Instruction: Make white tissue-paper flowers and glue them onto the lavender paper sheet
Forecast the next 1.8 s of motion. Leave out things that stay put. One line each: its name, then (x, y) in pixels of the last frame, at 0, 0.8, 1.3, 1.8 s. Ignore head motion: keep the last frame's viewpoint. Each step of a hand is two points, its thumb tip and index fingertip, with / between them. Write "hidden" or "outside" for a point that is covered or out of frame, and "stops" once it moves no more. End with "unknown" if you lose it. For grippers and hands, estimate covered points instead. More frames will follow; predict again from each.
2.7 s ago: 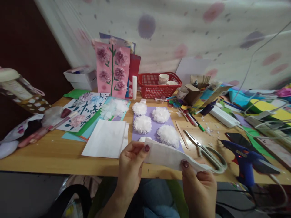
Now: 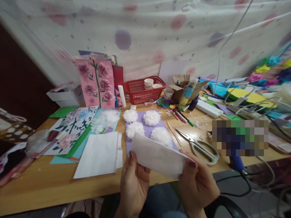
folded white tissue: (158, 157) (139, 176) (138, 174) (138, 161)
left hand: (137, 150)/(134, 144) (128, 162)/(130, 137) (137, 153)/(137, 161) (134, 150)/(134, 153)
right hand: (189, 157)/(179, 153) (157, 169)/(153, 167) (159, 175)/(150, 190) (202, 151)/(196, 146)

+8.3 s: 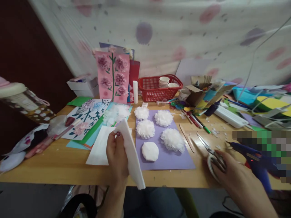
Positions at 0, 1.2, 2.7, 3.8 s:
folded white tissue: hidden (164, 168) (176, 170) (174, 165)
right hand: (209, 157)/(210, 155) (179, 160)/(172, 163) (189, 164)/(187, 166) (187, 159)/(182, 161)

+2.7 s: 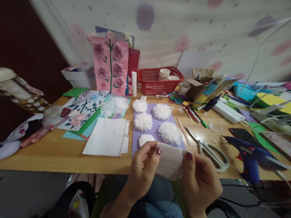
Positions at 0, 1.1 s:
right hand: (184, 156)/(182, 157) (182, 150)/(178, 153)

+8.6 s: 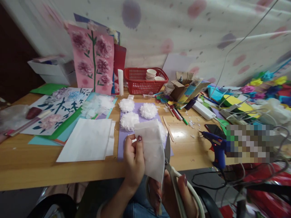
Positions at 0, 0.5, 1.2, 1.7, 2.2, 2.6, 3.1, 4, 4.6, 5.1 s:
folded white tissue: (151, 148) (151, 149) (155, 156) (155, 158) (155, 159) (150, 156) (147, 153) (161, 162) (162, 164) (160, 168)
scissors with pale handles: hidden hidden (174, 171) (174, 168) (174, 168) (189, 143) stops
left hand: (141, 136)/(140, 142) (140, 135)/(140, 142) (145, 141)/(144, 147) (144, 144)/(144, 150) (143, 144)/(143, 149) (138, 143)/(138, 147) (135, 141)/(133, 146) (154, 148)/(149, 152) (148, 142)/(149, 145) (156, 154)/(153, 148)

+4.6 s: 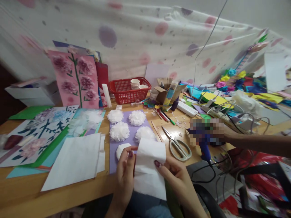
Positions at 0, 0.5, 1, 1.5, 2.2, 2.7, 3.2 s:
folded white tissue: (150, 167) (149, 172) (150, 165) (152, 160) (151, 161) (154, 160) (141, 153)
left hand: (133, 149)/(137, 152) (144, 159)/(142, 154) (128, 147)/(135, 148) (139, 155)/(134, 149) (144, 162)/(134, 151) (147, 161)/(146, 172) (137, 153)/(135, 156)
right hand: (155, 161)/(148, 157) (160, 164)/(153, 158) (162, 164)/(155, 165) (165, 162)/(157, 160) (159, 167)/(155, 146) (151, 166)/(158, 152) (177, 148)/(179, 144)

